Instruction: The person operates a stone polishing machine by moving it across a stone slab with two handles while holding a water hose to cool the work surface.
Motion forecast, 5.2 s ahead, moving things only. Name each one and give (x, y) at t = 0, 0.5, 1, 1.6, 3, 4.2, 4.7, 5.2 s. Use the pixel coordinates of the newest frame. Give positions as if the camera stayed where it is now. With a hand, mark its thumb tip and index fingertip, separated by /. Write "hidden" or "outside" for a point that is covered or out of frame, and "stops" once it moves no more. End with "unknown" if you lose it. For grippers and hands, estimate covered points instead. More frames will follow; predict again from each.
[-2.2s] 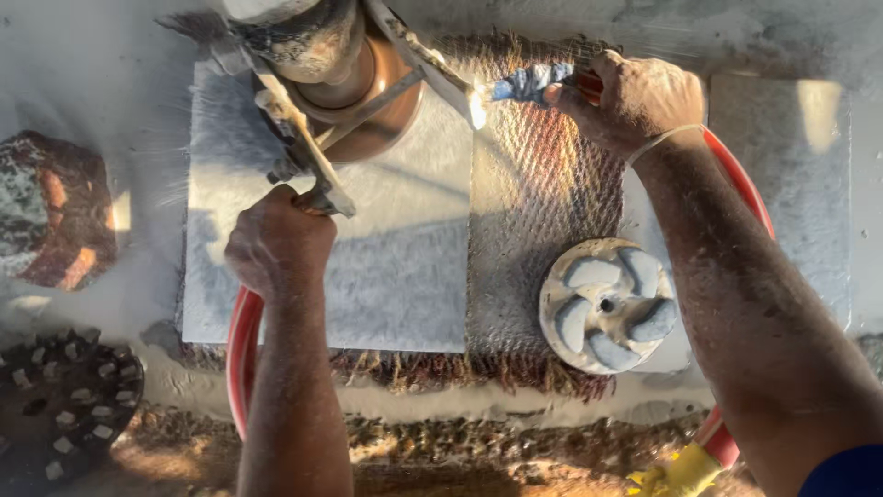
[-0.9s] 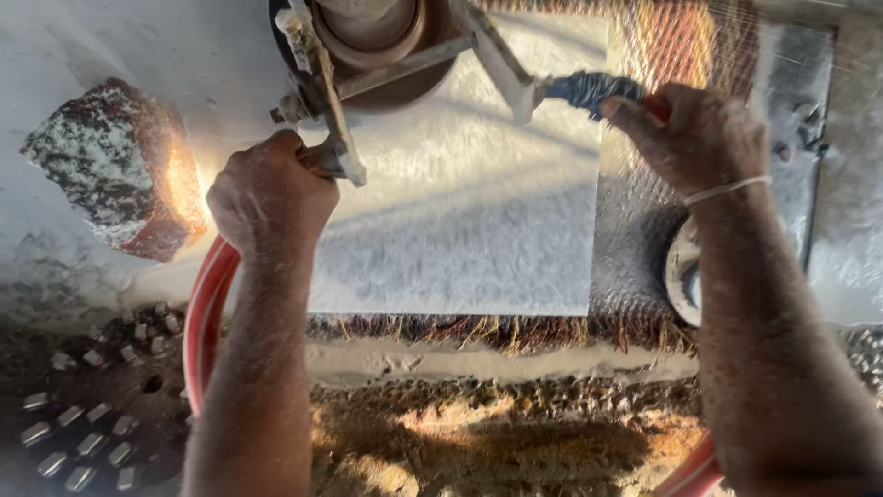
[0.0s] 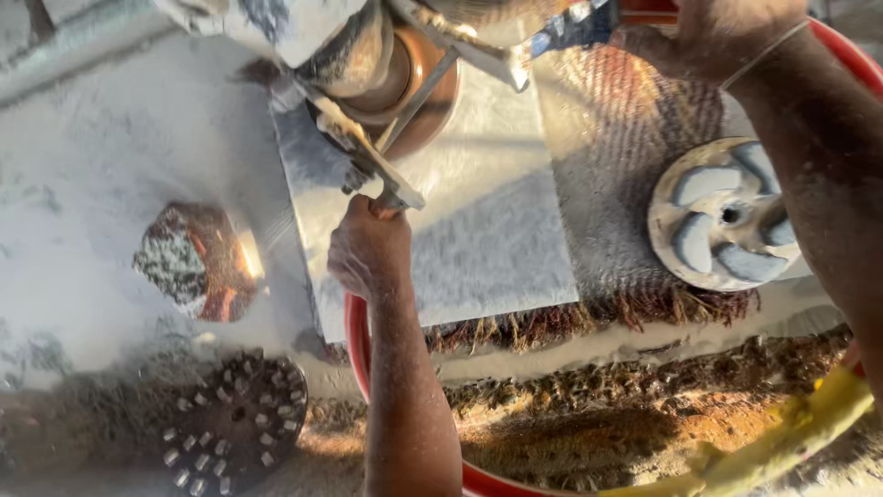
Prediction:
stone polishing machine with red loop handle: (352, 58) (416, 10) outside outside (267, 66) (283, 80) (276, 90) (295, 66)
left hand: (385, 203)/(381, 214) (492, 161)/(477, 158) (548, 107)/(533, 115) (567, 126)/(554, 119) (284, 210)/(268, 231) (300, 217)/(292, 246) (329, 225)/(322, 239) (347, 226)/(338, 227)

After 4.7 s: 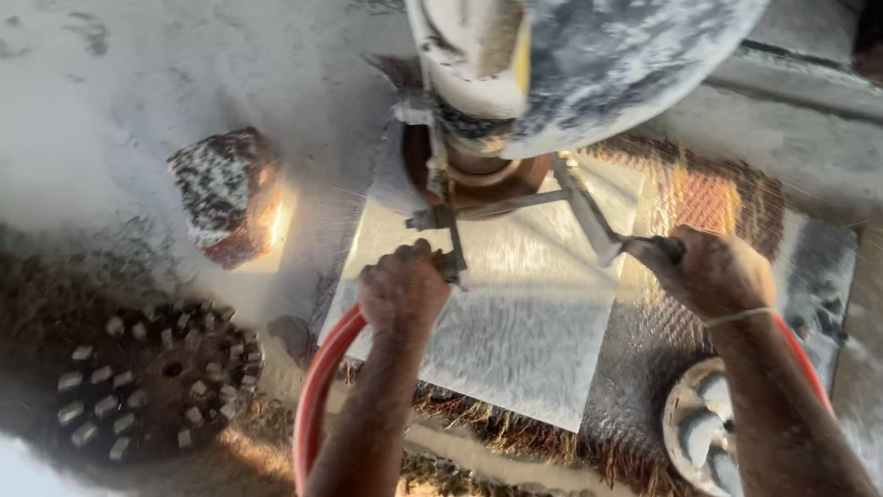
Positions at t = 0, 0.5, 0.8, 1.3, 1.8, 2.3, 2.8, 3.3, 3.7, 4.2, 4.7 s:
stone polishing machine with red loop handle: (480, 131) (495, 120) (490, 120) (472, 119) (464, 131) (447, 136) (435, 145) (434, 150) (428, 170) (425, 184) (410, 201)
left hand: (436, 261)/(416, 266) (453, 273)/(442, 267) (446, 263)/(435, 257) (409, 208)/(380, 223) (346, 241)/(328, 255) (357, 247)/(332, 250) (354, 256)/(336, 265) (355, 261)/(338, 271) (346, 278)/(326, 287) (335, 299)/(321, 305) (319, 315)/(302, 321)
right hand: (634, 255)/(670, 267) (669, 257)/(700, 271) (674, 269)/(661, 257) (592, 247)/(634, 271) (562, 254)/(604, 280) (568, 265)/(609, 289) (566, 270)/(613, 289) (567, 284)/(613, 305) (553, 301)/(599, 317) (559, 323)/(604, 338) (549, 344)/(592, 357)

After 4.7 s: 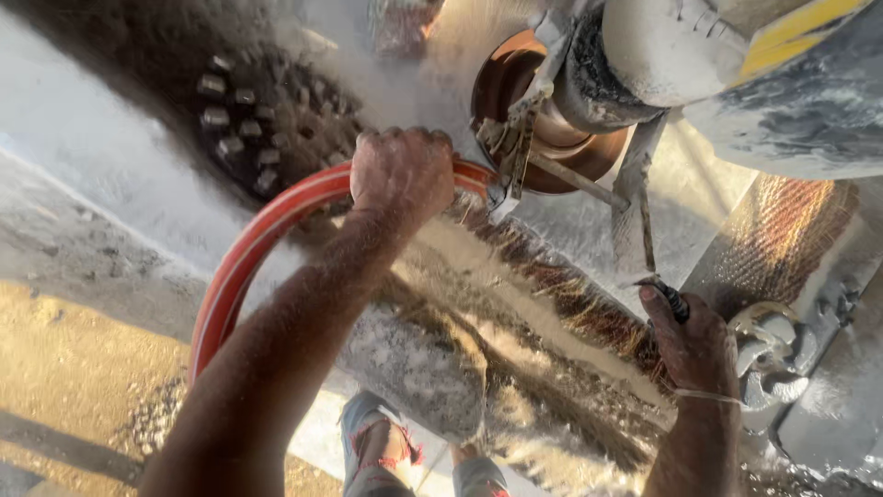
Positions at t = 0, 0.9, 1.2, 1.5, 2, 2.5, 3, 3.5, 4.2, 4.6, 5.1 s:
stone polishing machine with red loop handle: (610, 86) (592, 141) (587, 132) (591, 121) (594, 104) (577, 100) (558, 84) (547, 77) (576, 47) (601, 29) outside
left hand: (444, 163)/(417, 160) (438, 219)/(419, 206) (437, 223)/(420, 212) (439, 226)/(413, 221) (444, 232)/(420, 217) (413, 209)/(389, 192) (371, 166)/(356, 150) (352, 141)/(340, 137) (394, 127)/(378, 124) (428, 123)/(410, 120) (477, 68)/(458, 66)
right hand: (650, 296)/(662, 318) (643, 335)/(653, 351) (641, 335)/(657, 348) (651, 332)/(667, 349) (643, 330)/(657, 347) (608, 336)/(627, 338) (564, 322)/(576, 333) (536, 308)/(549, 334) (575, 276)/(588, 305) (609, 247)/(629, 277) (663, 183)/(680, 220)

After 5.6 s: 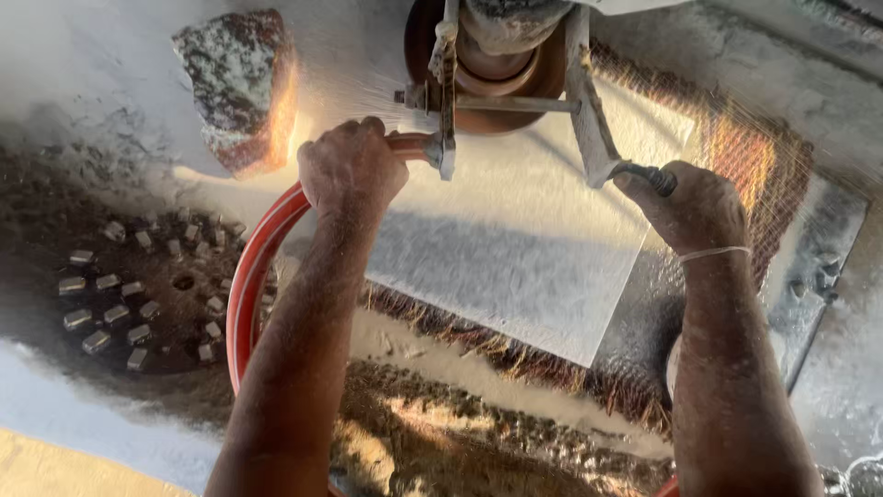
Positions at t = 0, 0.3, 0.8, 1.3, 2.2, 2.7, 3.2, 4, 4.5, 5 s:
stone polishing machine with red loop handle: (504, 28) (506, 10) (496, 27) (494, 41) (438, 153) (451, 156) (456, 101) outside outside (496, 5)
left hand: (381, 156)/(366, 149) (381, 150)/(365, 142) (381, 157)/(362, 163) (377, 178)/(354, 177) (308, 291)/(289, 283) (305, 307)/(287, 296) (320, 239)/(296, 227) (356, 115)/(329, 118) (380, 106)/(360, 107) (365, 137)/(348, 138)
right hand: (618, 178)/(652, 201) (618, 180)/(652, 204) (618, 199)/(650, 222) (607, 224)/(644, 242) (548, 342)/(586, 355) (549, 348)/(587, 360) (556, 292)/(592, 305) (595, 148)/(634, 178) (622, 136)/(659, 160) (606, 166)/(646, 182)

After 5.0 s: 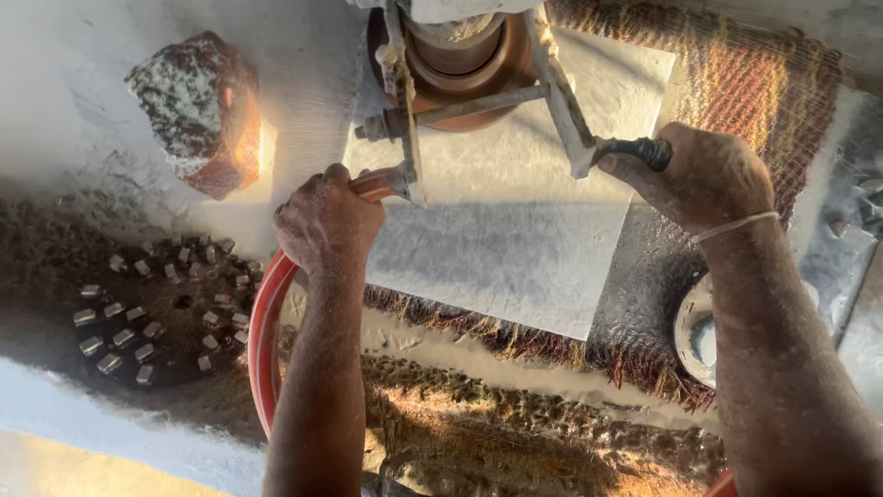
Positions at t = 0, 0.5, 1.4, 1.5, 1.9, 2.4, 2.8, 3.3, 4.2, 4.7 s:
stone polishing machine with red loop handle: (453, 28) (437, 75) (411, 141) (411, 148) (412, 191) (442, 260) (468, 307) (487, 341) (587, 344) (656, 347)
left hand: (354, 185)/(339, 188) (347, 212)/(328, 216) (320, 286)/(293, 272) (313, 295)/(288, 280) (322, 334)/(296, 318) (319, 394)/(303, 383) (353, 441)/(325, 414) (372, 475)/(351, 457) outside/(462, 474) outside
right hand: (606, 169)/(663, 173) (580, 214)/(636, 220) (549, 302)/(603, 308) (549, 313)/(604, 319) (556, 366)/(611, 365) (578, 438)/(631, 430) (611, 481)/(660, 473) outside/(695, 481) (763, 485)/(812, 458) (838, 484)/(860, 434)

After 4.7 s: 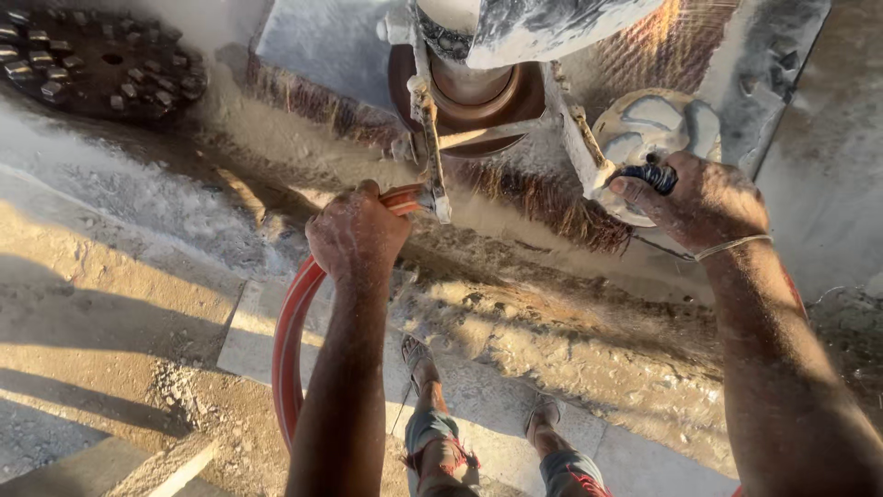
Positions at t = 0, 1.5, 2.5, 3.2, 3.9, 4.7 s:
stone polishing machine with red loop handle: (472, 48) (547, 32) outside outside outside outside
left hand: (394, 213)/(371, 205) (458, 217)/(443, 235) (521, 99)/(511, 118) (558, 40)/(536, 53) (521, 108)/(516, 121) (509, 154)/(503, 160)
right hand: (613, 193)/(658, 178) (687, 197)/(716, 168) outside outside (785, 22)/(830, 0) (731, 95)/(778, 75)

